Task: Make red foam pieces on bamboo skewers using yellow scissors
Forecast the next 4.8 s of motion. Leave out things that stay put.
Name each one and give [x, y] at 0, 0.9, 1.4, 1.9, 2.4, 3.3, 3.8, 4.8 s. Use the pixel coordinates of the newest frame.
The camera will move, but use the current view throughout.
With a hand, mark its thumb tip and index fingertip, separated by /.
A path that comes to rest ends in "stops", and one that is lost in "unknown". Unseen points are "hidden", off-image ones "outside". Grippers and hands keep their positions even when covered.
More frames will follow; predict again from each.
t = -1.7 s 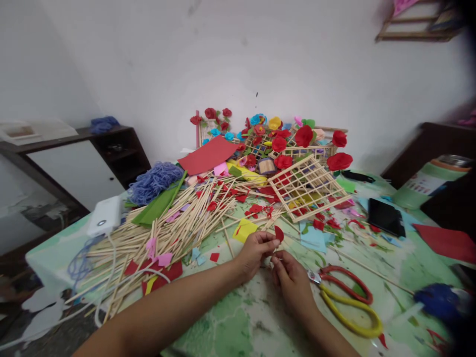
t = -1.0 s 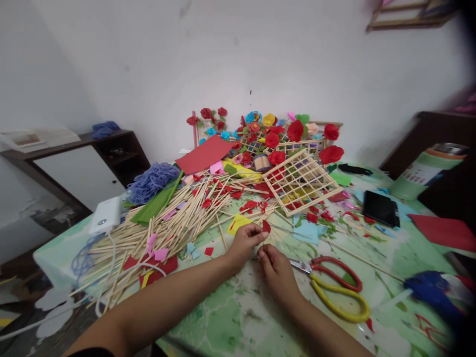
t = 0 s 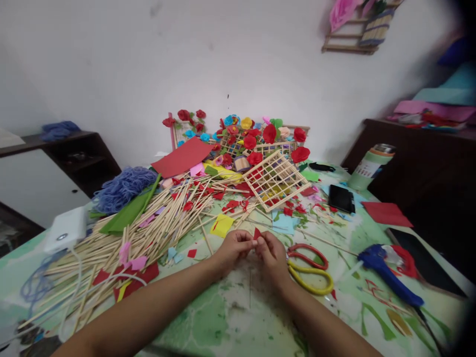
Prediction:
thin grey wire stems: [250, 278] [247, 284] [249, 284] [252, 283] [253, 282] [238, 268] [235, 271] hidden
left hand: [259, 241]/[252, 245] [259, 242]/[256, 245] [261, 247]/[259, 247] [261, 245]/[258, 246] [261, 245]/[259, 247] [257, 236]/[253, 235] stops
right hand: [259, 237]/[259, 248] [269, 233]/[266, 247] [264, 235]/[262, 246] [268, 234]/[264, 247] [262, 237]/[260, 243] [267, 237]/[268, 245] [262, 239]/[261, 247] [260, 240]/[259, 245]

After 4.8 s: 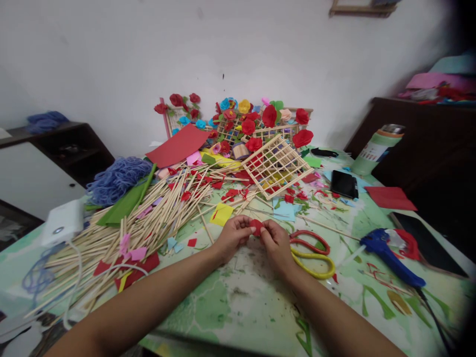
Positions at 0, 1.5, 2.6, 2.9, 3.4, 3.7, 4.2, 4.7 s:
small red foam petal: [256, 227] [255, 224] [258, 218] [260, 218] [260, 217] [258, 219] [252, 223] [247, 226]
left hand: [258, 228]/[253, 225] [255, 226]/[250, 221] [255, 224]/[251, 221] [250, 219]/[253, 224] [253, 222]/[253, 225] [244, 213]/[243, 217] [245, 212]/[248, 214] [247, 212]/[245, 217]
right hand: [261, 228]/[260, 233] [259, 234]/[259, 236] [260, 225]/[258, 230] [262, 223]/[259, 227] [263, 223]/[259, 228] [261, 224]/[260, 231] [258, 227]/[257, 235] [259, 213]/[261, 206]

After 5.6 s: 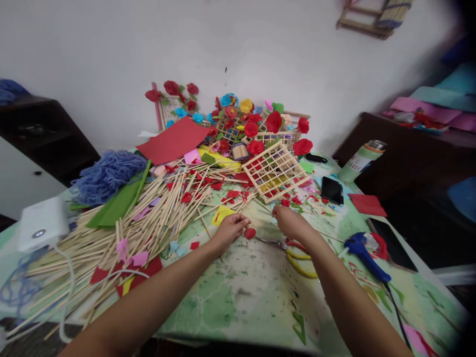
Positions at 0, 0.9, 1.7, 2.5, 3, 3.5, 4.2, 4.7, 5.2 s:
small red foam petal: [250, 233] [250, 233] hidden [251, 233] [272, 224] [281, 223] hidden hidden hidden
thin grey wire stems: [257, 218] [255, 209] [244, 214] [245, 213] [262, 215] [269, 223] [249, 225] stops
left hand: [251, 220]/[250, 224] [249, 218]/[250, 222] [248, 211]/[249, 207] [249, 219]/[248, 221] [253, 222]/[255, 224] [261, 223]/[260, 230] [233, 205]/[233, 208] [230, 205]/[229, 207] [229, 200]/[229, 202]
right hand: [278, 218]/[275, 218] [270, 214]/[269, 217] [245, 218]/[239, 219] [249, 237]/[251, 233] [273, 219]/[273, 222] [287, 216]/[281, 215] [266, 224]/[264, 227] stops

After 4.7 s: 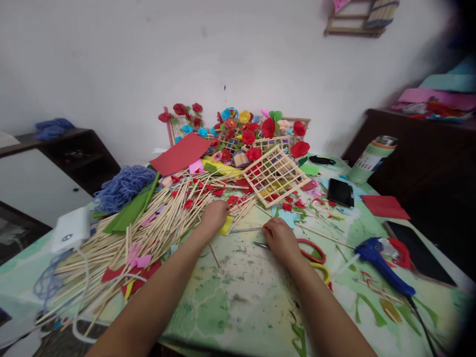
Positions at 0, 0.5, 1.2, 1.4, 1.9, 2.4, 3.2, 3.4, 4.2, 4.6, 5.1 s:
thin grey wire stems: [246, 230] [246, 230] [246, 230] [246, 230] [246, 230] [246, 230] [252, 213] [253, 211] [261, 224] [265, 218] [264, 215]
bamboo skewer: [214, 256] [214, 256] [209, 259] [209, 258] [188, 251] [188, 231] stops
left hand: [228, 210]/[228, 213] [228, 205]/[228, 208] [226, 214]/[226, 215] [223, 214]/[226, 215] [205, 200]/[206, 203] [222, 231]/[224, 234] [228, 225]/[227, 228] [227, 224]/[227, 228] [254, 231]/[258, 227] [250, 228]/[255, 226] [250, 225]/[256, 223]
right hand: [265, 228]/[263, 233] [265, 229]/[263, 232] [265, 229]/[263, 233] [264, 229]/[263, 233] [267, 230]/[264, 228] [267, 230]/[267, 233] [275, 217]/[271, 209] [275, 218]/[273, 207] [265, 226]/[261, 231] [283, 212]/[274, 204] [297, 214]/[269, 208]

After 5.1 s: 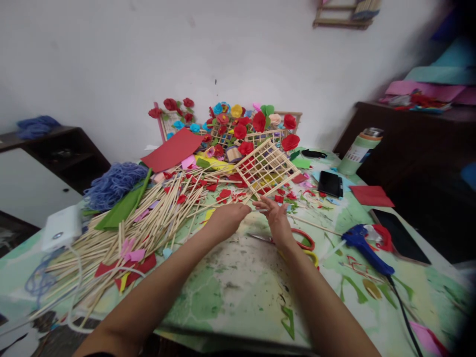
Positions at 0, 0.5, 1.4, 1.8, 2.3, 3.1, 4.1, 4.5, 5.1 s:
thin grey wire stems: [255, 206] [259, 177] [245, 200] [248, 205] [250, 208] [251, 206] [254, 202] [262, 219] [260, 216]
left hand: [241, 216]/[248, 214] [242, 165]/[247, 169] [236, 175]/[238, 175] [240, 177]/[241, 179] [245, 180]/[247, 182] [245, 182]/[248, 185] [247, 182]/[248, 180] [253, 227]/[268, 223] [247, 219]/[259, 218]
right hand: [285, 203]/[260, 199] [286, 200]/[287, 194] [249, 215]/[246, 216] [250, 213]/[248, 218] [251, 214]/[250, 218] [266, 203]/[250, 212] [255, 211]/[256, 221] [259, 227]/[262, 232] [264, 221]/[266, 229]

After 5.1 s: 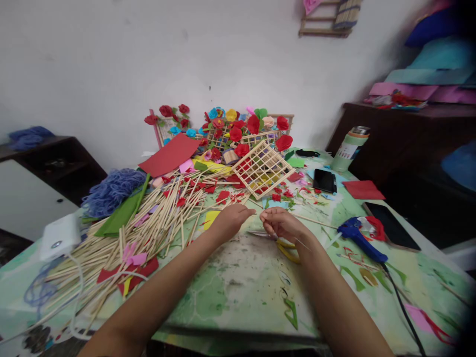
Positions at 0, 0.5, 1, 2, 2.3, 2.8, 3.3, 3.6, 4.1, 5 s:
yellow and red handled scissors: [284, 244] [284, 244] [274, 240] [267, 234] [268, 235] [269, 237] [269, 238] [270, 238] [271, 246] [261, 245]
thin grey wire stems: [259, 213] [241, 200] [238, 197] [248, 215] [250, 217] [251, 217] [250, 219] [252, 219] [220, 224] [227, 227]
left hand: [246, 217]/[257, 215] [237, 204]/[238, 212] [234, 201]/[237, 204] [249, 218]/[252, 221] [250, 219]/[248, 226] [252, 219]/[252, 225] [250, 223]/[254, 225] [252, 220]/[253, 223] [233, 197]/[235, 200] [227, 197]/[229, 196]
right hand: [263, 217]/[265, 225] [272, 221]/[274, 231] [292, 243]/[280, 237] [261, 242]/[261, 220] [260, 243]/[260, 221] [263, 242]/[259, 227] [264, 241]/[262, 237] [264, 240]/[269, 246] [272, 237]/[271, 235] [246, 220]/[237, 220]

